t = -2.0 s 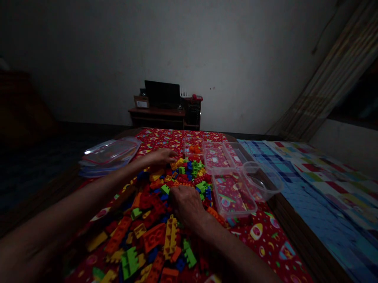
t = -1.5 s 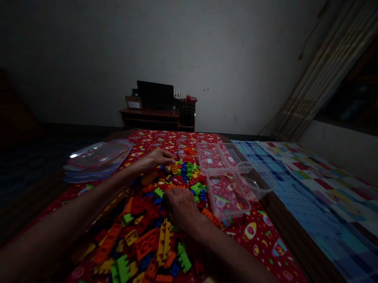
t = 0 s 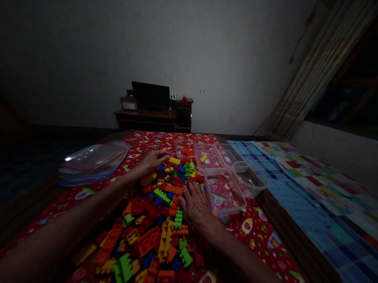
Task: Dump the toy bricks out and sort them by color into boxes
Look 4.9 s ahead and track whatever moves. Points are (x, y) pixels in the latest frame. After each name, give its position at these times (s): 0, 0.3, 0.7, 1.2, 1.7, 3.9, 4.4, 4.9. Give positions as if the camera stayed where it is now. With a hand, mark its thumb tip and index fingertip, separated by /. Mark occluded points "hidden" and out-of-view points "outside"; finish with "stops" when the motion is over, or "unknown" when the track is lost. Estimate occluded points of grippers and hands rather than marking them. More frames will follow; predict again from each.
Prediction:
long yellow brick: (175, 160) (195, 157) (211, 162) stops
narrow yellow brick: hidden hidden hidden (149, 179) (154, 182) (121, 196) (147, 181) (200, 157)
left hand: (171, 157)/(171, 158) (194, 152)/(191, 155) (203, 154)/(204, 152) (154, 170)/(154, 171) (155, 187)/(153, 185) (127, 197)/(122, 192) (155, 176)/(153, 176) (198, 158)/(196, 161)

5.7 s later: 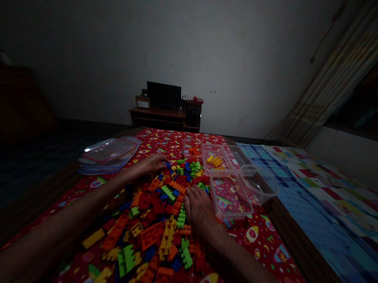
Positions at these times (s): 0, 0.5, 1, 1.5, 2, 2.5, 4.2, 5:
thin yellow brick: hidden hidden hidden (190, 164) (201, 164) (211, 164) hidden hidden
right hand: (186, 198)/(185, 190) (186, 198)/(185, 190) (186, 197)/(184, 190) (185, 198)/(184, 190) (185, 197)/(184, 190) (185, 198)/(185, 190) (187, 198)/(184, 192) (183, 171)/(181, 172)

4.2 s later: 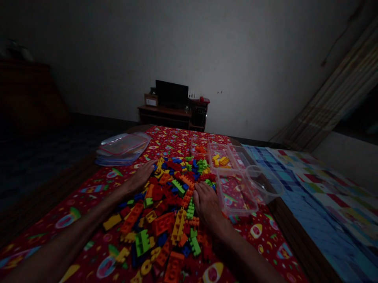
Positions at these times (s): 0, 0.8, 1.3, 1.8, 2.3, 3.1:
large yellow brick: (159, 166) (159, 166) (159, 166) (159, 166) (162, 168) (206, 153)
right hand: (195, 192)/(192, 187) (192, 167)/(190, 168) (169, 186)/(164, 180) (169, 168)/(165, 168) (162, 176)/(160, 171) (210, 157)/(213, 163)

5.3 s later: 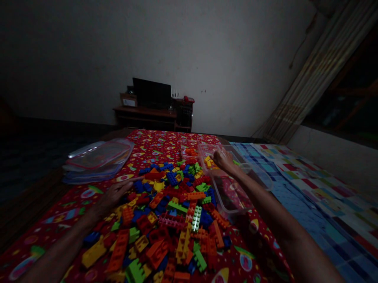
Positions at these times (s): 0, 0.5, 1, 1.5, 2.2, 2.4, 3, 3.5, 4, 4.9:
green brick: hidden hidden (200, 165) (231, 150) (233, 160) (233, 160) hidden hidden hidden hidden
green brick: hidden hidden (192, 166) (192, 166) (211, 160) (215, 158) (230, 153) hidden hidden hidden
green brick: hidden hidden hidden hidden hidden hidden hidden hidden (180, 163) (235, 154)
right hand: (212, 156)/(215, 158) (197, 171)/(199, 168) (204, 169)/(209, 175) (233, 153)/(236, 155) (192, 168)/(190, 167) (193, 170)/(193, 172) (231, 154)/(230, 156) (182, 159)/(181, 160) (184, 158)/(183, 160) (238, 152)/(237, 152)

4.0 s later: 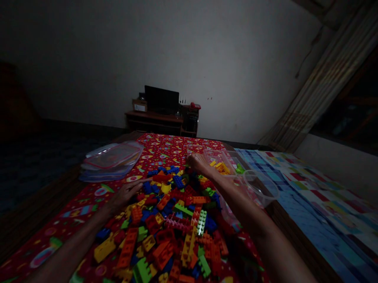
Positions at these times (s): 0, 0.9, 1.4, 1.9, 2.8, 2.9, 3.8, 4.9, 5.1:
green brick: (187, 167) (241, 160) (239, 168) hidden hidden hidden hidden hidden hidden
wide light green brick: (201, 222) (201, 222) hidden hidden (243, 156) (242, 169) (242, 169) hidden hidden
small green brick: hidden hidden hidden hidden (211, 204) (211, 204) (211, 204) (211, 196) (211, 194)
right hand: (191, 162)/(189, 164) (244, 159)/(243, 159) unknown

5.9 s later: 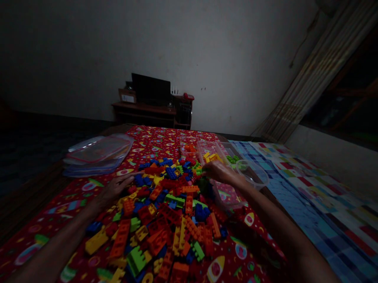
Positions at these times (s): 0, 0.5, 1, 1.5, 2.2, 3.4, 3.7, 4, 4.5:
blue brick: hidden hidden hidden hidden (185, 156) (219, 184) stops
left hand: (137, 177)/(143, 175) (137, 176)/(143, 173) (136, 176)/(143, 175) (136, 177)/(143, 175) (136, 177)/(144, 174) (144, 173)/(143, 169) (157, 176)/(160, 168) (175, 189)/(175, 179) (170, 184)/(167, 174)
right hand: (204, 174)/(205, 174) (233, 151)/(235, 149) (230, 146)/(229, 147) (180, 165)/(179, 164) (188, 158)/(181, 154) (221, 166)/(217, 166) (199, 180)/(199, 186) (175, 197)/(172, 192) (224, 173)/(219, 170)

